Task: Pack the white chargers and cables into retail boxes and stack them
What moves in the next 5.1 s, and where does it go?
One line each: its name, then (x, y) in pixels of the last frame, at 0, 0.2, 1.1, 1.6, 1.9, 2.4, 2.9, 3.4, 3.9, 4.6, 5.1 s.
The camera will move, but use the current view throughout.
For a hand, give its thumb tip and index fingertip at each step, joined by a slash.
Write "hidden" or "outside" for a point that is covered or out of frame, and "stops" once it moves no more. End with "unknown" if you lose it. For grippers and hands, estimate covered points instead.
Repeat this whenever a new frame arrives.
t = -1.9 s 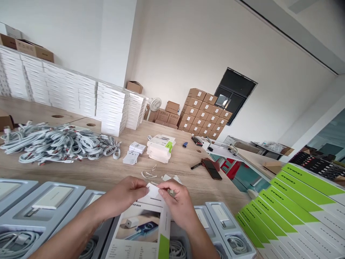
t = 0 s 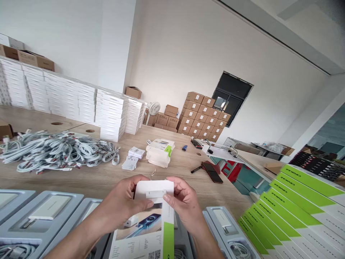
white and green retail box: (146, 224) (146, 225) (144, 228) (137, 211) (140, 212) (152, 209) (157, 204) (157, 207) (146, 220) (147, 227) (150, 228)
left hand: (155, 200)/(153, 194) (156, 196)/(154, 193) (155, 196)/(156, 195) (131, 175)/(167, 197) (136, 181)/(166, 202) (151, 202)/(165, 191) (152, 180)/(153, 174) (150, 181)/(145, 163) (147, 183)/(149, 178) (152, 195)/(157, 192) (153, 197)/(156, 185)
right hand: (165, 196)/(168, 180) (165, 197)/(168, 181) (167, 193)/(170, 187) (182, 181)/(185, 179) (177, 186)/(179, 181) (181, 183)/(177, 174) (178, 182)/(167, 183) (179, 182)/(179, 168) (183, 180)/(174, 180) (175, 188)/(173, 194) (169, 195)/(171, 200)

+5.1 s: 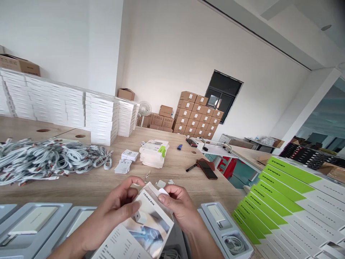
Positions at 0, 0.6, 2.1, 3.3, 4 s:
white and green retail box: (139, 232) (133, 223) (137, 236) (93, 146) (103, 152)
left hand: (141, 200)/(146, 188) (135, 188)/(139, 180) (132, 211)/(141, 198) (75, 161)/(76, 156) (82, 165)/(79, 164)
right hand: (159, 196)/(162, 201) (165, 191)/(158, 188) (158, 203)/(156, 204) (148, 176)/(147, 177) (136, 162)/(135, 160)

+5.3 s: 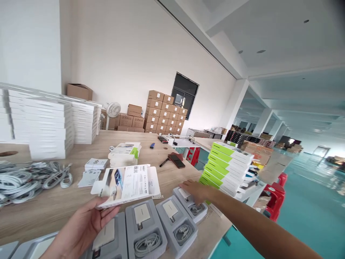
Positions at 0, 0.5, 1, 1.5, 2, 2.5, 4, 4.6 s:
white and green retail box: (127, 184) (130, 183) (128, 180) (123, 175) (131, 207) (126, 217) (122, 229) (129, 234)
plastic tray with charger and cable: (191, 204) (169, 166) (155, 164) hidden hidden hidden hidden hidden
left hand: (111, 199)/(112, 187) (119, 201)/(116, 190) (119, 201)/(113, 185) (116, 196)/(112, 179) (112, 192)/(110, 178) (115, 194)/(115, 191) (108, 207)/(118, 198) (119, 218)/(128, 210)
right hand: (192, 208)/(179, 186) (174, 171)/(177, 153) (158, 169)/(166, 154) (145, 172)/(157, 157) (148, 184)/(147, 170) (148, 180)/(144, 189) (147, 195)/(143, 187) (142, 199)/(143, 205)

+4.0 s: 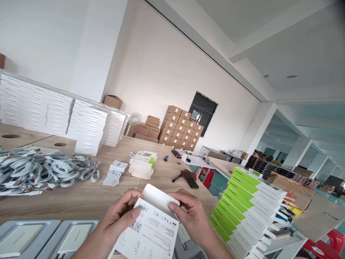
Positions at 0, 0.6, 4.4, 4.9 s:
white and green retail box: (148, 232) (152, 238) (220, 219) (218, 225)
left hand: (140, 206)/(147, 201) (147, 220)/(153, 215) unknown
right hand: (170, 205)/(165, 197) (165, 208)/(163, 215) (219, 235)/(218, 222) (185, 202)/(182, 195)

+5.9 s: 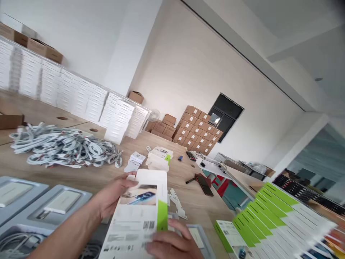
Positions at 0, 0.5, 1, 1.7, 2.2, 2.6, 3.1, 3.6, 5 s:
white and green retail box: (139, 216) (155, 244) outside outside (162, 258) (153, 249) (157, 251) (154, 239) (160, 255)
small white hang tab: hidden hidden hidden hidden (175, 192) (180, 188) (169, 222) (180, 199) (166, 220)
small white hang tab: hidden hidden hidden hidden hidden (181, 182) (159, 210) hidden (131, 195)
left hand: (144, 184)/(147, 176) (160, 221)/(167, 208) (162, 233)/(158, 235) (160, 248)/(160, 251) (161, 240)/(173, 230) (157, 220)/(161, 229) (169, 216)/(163, 231) (155, 187)/(153, 210) (168, 218)/(163, 232)
right hand: (162, 254)/(152, 249) (178, 218)/(172, 217) (169, 227)/(169, 234) (171, 196)/(168, 196) (178, 196)/(178, 199) (182, 187)/(178, 190) (170, 215)/(167, 219) (182, 195)/(179, 196) (169, 214)/(165, 223)

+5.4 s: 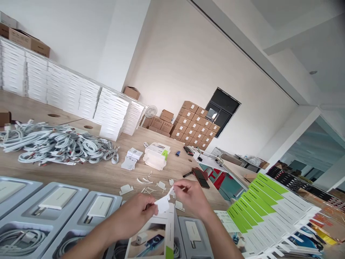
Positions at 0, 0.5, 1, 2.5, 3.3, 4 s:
white and green retail box: (151, 239) (147, 236) (152, 230) (158, 234) (155, 232) (150, 216)
left hand: (158, 207)/(150, 219) (155, 204)/(152, 215) (156, 205)/(157, 190) (164, 212)/(165, 210) (162, 201)/(163, 206) (147, 200)/(166, 209)
right hand: (174, 187)/(172, 192) (168, 185)/(165, 186) (173, 195)/(170, 195) (175, 212)/(173, 195) (172, 204)/(172, 198) (171, 205)/(173, 197)

